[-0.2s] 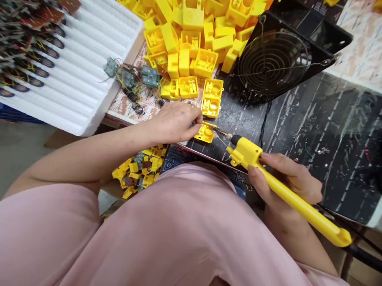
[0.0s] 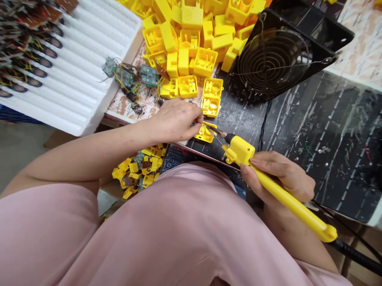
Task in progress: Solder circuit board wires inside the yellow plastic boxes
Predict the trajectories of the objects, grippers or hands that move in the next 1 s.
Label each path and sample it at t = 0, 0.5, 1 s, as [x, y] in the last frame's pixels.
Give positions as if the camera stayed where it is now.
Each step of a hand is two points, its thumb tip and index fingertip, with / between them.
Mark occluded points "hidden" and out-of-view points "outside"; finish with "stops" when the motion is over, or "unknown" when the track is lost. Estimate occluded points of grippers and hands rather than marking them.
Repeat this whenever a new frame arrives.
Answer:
yellow soldering gun: [272, 187] [288, 194] [291, 185]
right hand: [237, 162]/[247, 164] [249, 164]/[258, 170] [252, 163]/[276, 144]

